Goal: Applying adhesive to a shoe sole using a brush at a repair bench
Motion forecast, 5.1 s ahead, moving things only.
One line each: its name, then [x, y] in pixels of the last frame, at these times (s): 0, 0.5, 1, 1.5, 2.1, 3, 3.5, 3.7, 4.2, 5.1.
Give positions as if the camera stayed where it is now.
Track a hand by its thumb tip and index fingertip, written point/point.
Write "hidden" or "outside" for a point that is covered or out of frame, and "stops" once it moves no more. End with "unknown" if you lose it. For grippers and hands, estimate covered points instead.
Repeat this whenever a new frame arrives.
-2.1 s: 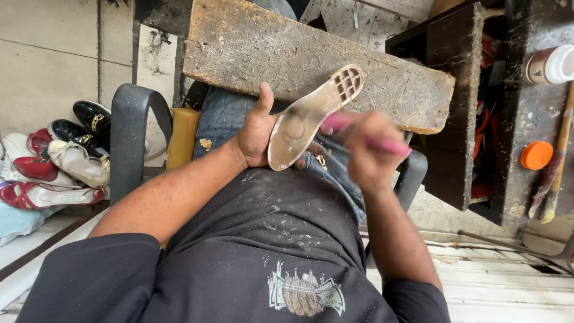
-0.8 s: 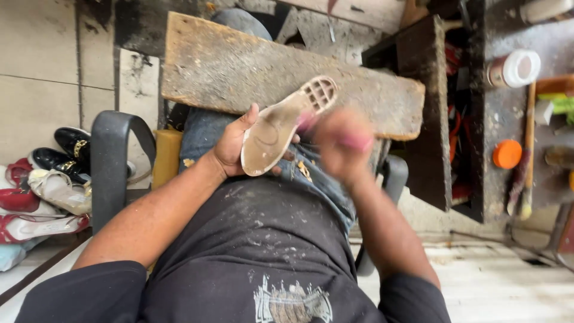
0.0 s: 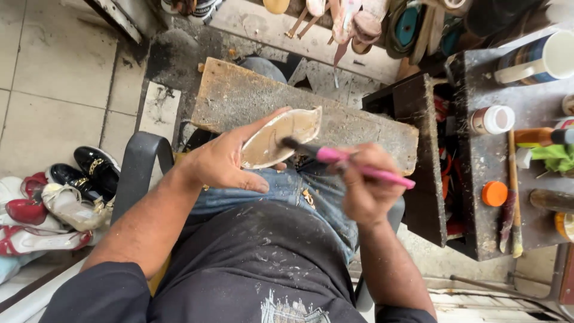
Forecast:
tan shoe sole with white rim: [282, 137] [314, 148] [311, 168] [302, 164] [302, 169] [309, 101] [333, 75] [342, 63] [363, 45] [353, 50]
pink-handled brush: [345, 162] [379, 170] [392, 159] [393, 164] [436, 140] [558, 199] [558, 177] [568, 181] stops
left hand: [260, 195]/[289, 117] [294, 132]/[336, 132] [316, 192]/[333, 161] [311, 191]/[328, 160] [305, 199]/[324, 166] [299, 104]/[322, 89] [323, 82]/[345, 71] [332, 68]/[351, 61] [358, 72]/[372, 58] [353, 83]/[353, 81]
right hand: [337, 164]/[348, 167] [377, 167]/[390, 169] [380, 156]/[401, 160] [385, 158]/[384, 178] [407, 131]/[423, 142] [530, 210]/[532, 208] [533, 193]/[537, 187] [533, 213]/[535, 206] [516, 212]/[510, 197] outside/[561, 161]

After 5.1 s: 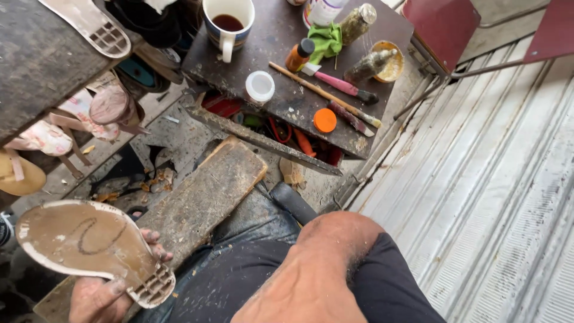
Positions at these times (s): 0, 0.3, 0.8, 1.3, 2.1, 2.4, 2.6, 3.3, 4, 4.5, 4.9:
tan shoe sole with white rim: [97, 248] [108, 231] [142, 229] [123, 240] [109, 267] [110, 268] [114, 266] [140, 251] [154, 246] [148, 251] [139, 260]
long wooden-handled brush: [325, 94] [325, 94] [319, 90] [451, 110] [335, 53] [362, 48] [367, 58] [317, 116] [249, 134] [254, 139] [247, 154]
left hand: [122, 285]/[138, 230] [139, 271]/[144, 209] [144, 251]/[160, 199] [114, 267]/[141, 206] [89, 302]/[117, 224] [93, 298]/[117, 224] [99, 298]/[119, 222] [135, 274]/[154, 208] [191, 274]/[151, 198] [182, 280]/[141, 189] [117, 308]/[162, 198]
right hand: [276, 272]/[245, 274] [273, 261]/[235, 269] [361, 112]/[352, 108] [376, 113]/[380, 111] [276, 82]/[270, 77] [292, 74]/[294, 68] [296, 73]/[299, 66] [295, 109]/[270, 121] [151, 198]/[167, 182] [151, 193]/[169, 177] [156, 214]/[178, 194]

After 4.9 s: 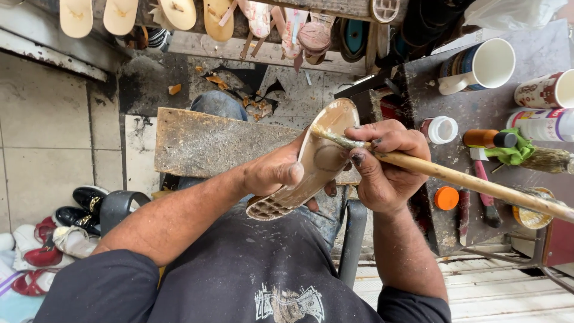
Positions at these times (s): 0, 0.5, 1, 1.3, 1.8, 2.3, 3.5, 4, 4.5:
tan shoe sole with white rim: [312, 163] [310, 171] [298, 163] [293, 164] [297, 165] [289, 160] [291, 174] [293, 173] [295, 159]
long wooden-handled brush: [448, 175] [461, 159] [491, 168] [481, 173] [472, 180] [471, 167] [427, 208] [437, 154] [410, 224]
left hand: [301, 182]/[347, 139] [290, 184]/[343, 136] [268, 166]/[331, 139] [266, 181]/[328, 145] [275, 185]/[330, 149] [259, 177]/[315, 147] [271, 153]/[332, 151] [259, 145]/[329, 145] [267, 114]/[340, 141]
right hand: [357, 148]/[382, 151] [376, 132]/[403, 144] [391, 148]/[402, 154] [367, 153]/[368, 160] [375, 138]/[372, 144] [367, 146]/[384, 144] [314, 167]/[327, 171] [349, 139]/[367, 144] [306, 190]/[319, 195]

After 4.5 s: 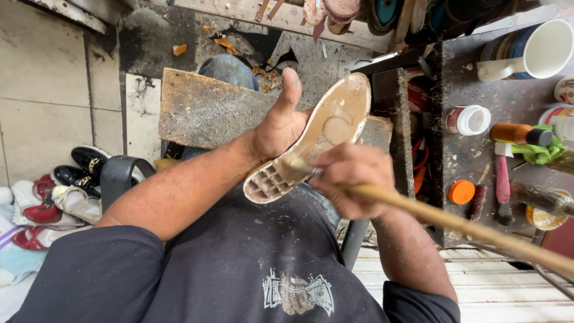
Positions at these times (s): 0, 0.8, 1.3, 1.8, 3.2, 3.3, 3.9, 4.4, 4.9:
tan shoe sole with white rim: [317, 139] [302, 148] [284, 135] [291, 140] [311, 135] [316, 142] [302, 138] [297, 133] [295, 133]
long wooden-handled brush: [439, 221] [549, 193] outside outside [566, 215] [539, 200] [430, 162] [396, 181] [431, 159]
left hand: [292, 84]/[367, 123] [273, 109]/[334, 128] [252, 91]/[304, 127] [270, 95]/[319, 102] [272, 148]/[313, 133] [284, 143]/[322, 143] [279, 161]/[278, 135] [264, 161]/[256, 123] [266, 160]/[254, 124]
right hand: [325, 174]/[339, 180] [392, 200]/[419, 174] unknown

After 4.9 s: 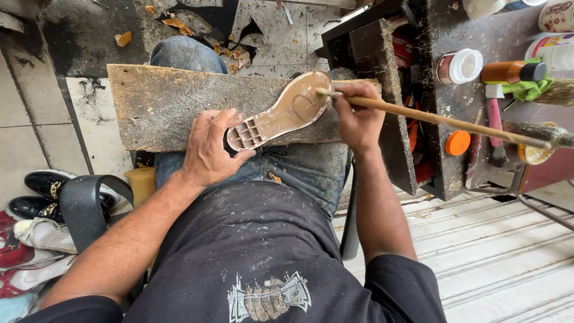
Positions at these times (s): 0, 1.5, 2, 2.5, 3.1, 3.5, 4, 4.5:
long wooden-handled brush: [432, 118] [447, 105] [432, 119] [425, 156] [374, 159] [403, 131] [444, 93] [454, 131]
right hand: [338, 93]/[345, 96] [345, 85]/[352, 85] [336, 114]/[342, 116] [318, 132]/[324, 137] [308, 109]/[314, 113] [314, 119]/[315, 122] [342, 81]/[353, 78] [349, 128]/[355, 131]

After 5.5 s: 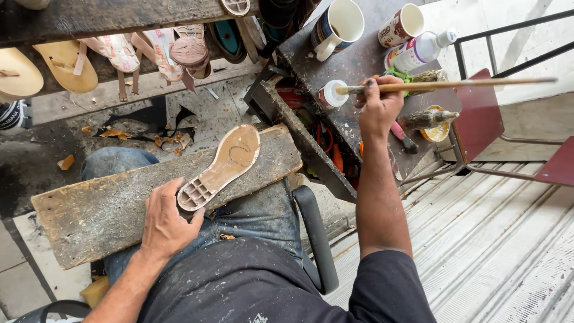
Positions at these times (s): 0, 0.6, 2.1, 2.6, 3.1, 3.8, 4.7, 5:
long wooden-handled brush: [444, 85] [376, 146] [293, 185] [292, 185] [299, 136] [294, 119] [299, 158] [301, 150]
right hand: [375, 77]/[378, 79] [362, 124]/[345, 129] [217, 175]/[223, 175] [227, 158]/[229, 163] [224, 156]/[230, 154] [227, 153]/[232, 150] [220, 164]/[225, 167] [228, 148]/[233, 152]

